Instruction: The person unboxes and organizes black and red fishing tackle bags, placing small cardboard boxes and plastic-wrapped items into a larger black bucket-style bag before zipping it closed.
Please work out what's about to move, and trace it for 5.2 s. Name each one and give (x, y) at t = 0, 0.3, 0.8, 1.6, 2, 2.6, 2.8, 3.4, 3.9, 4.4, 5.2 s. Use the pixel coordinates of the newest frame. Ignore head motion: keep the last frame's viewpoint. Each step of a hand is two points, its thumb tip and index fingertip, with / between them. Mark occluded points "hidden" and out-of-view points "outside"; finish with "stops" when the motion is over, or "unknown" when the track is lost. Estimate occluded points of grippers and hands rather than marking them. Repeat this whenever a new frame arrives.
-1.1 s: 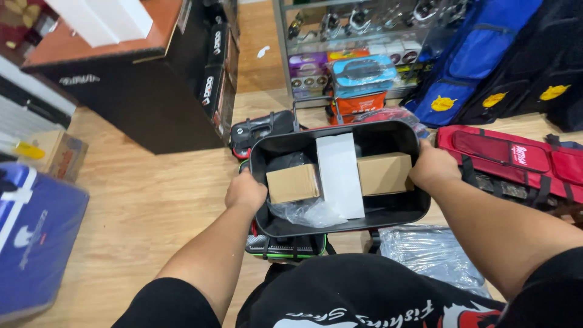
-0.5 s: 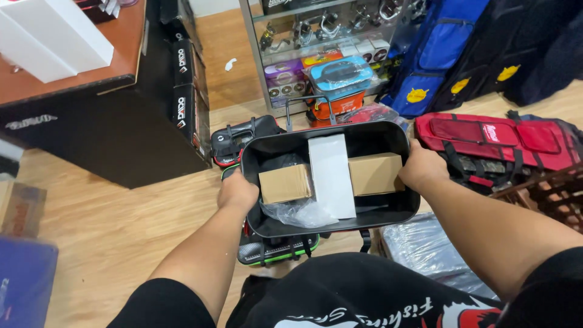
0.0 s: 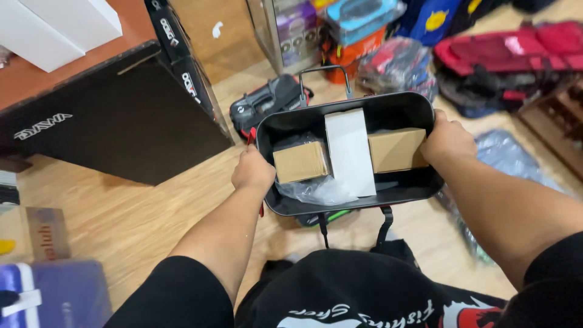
black bucket-style tackle bag with red-trimmed lid: (348, 155) (330, 169) (322, 164) (315, 164) (315, 175) (326, 155) (320, 152) (325, 152) (315, 151) (320, 153) (322, 151)
left hand: (261, 165)/(254, 151) (253, 172)/(249, 161) (254, 171)/(249, 162) (258, 166)/(245, 153) (254, 163)/(251, 164) (234, 183)/(237, 187) (205, 169)/(188, 168) (303, 187)/(300, 171) (262, 179)/(265, 167) (276, 195)/(277, 194) (309, 175)/(308, 168)
right hand: (429, 136)/(437, 114) (405, 163)/(414, 144) (394, 150)/(398, 133) (371, 172)/(373, 156) (379, 170)/(374, 152) (391, 163)/(388, 141) (391, 155)/(385, 134) (394, 140)/(394, 139) (335, 165)/(336, 143) (305, 180)/(307, 163) (317, 182)/(319, 177)

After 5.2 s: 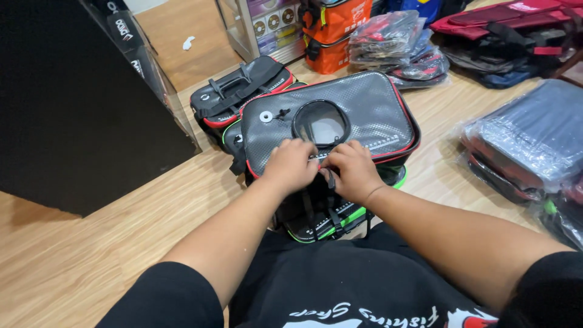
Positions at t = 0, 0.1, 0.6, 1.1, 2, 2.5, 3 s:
black bucket-style tackle bag with red-trimmed lid: (328, 132) (324, 135) (323, 137) (328, 129) (314, 121) (310, 123) (307, 124)
left hand: (315, 162)/(312, 157) (311, 164)/(308, 157) (304, 164)/(298, 153) (364, 156)/(362, 132) (382, 133)/(389, 119) (380, 135)/(381, 130) (385, 139)/(378, 137)
right hand: (325, 173)/(326, 167) (328, 168)/(331, 164) (411, 147)/(417, 147) (389, 153)/(398, 151) (382, 154)/(383, 152) (383, 157)/(383, 155) (381, 160)/(380, 157)

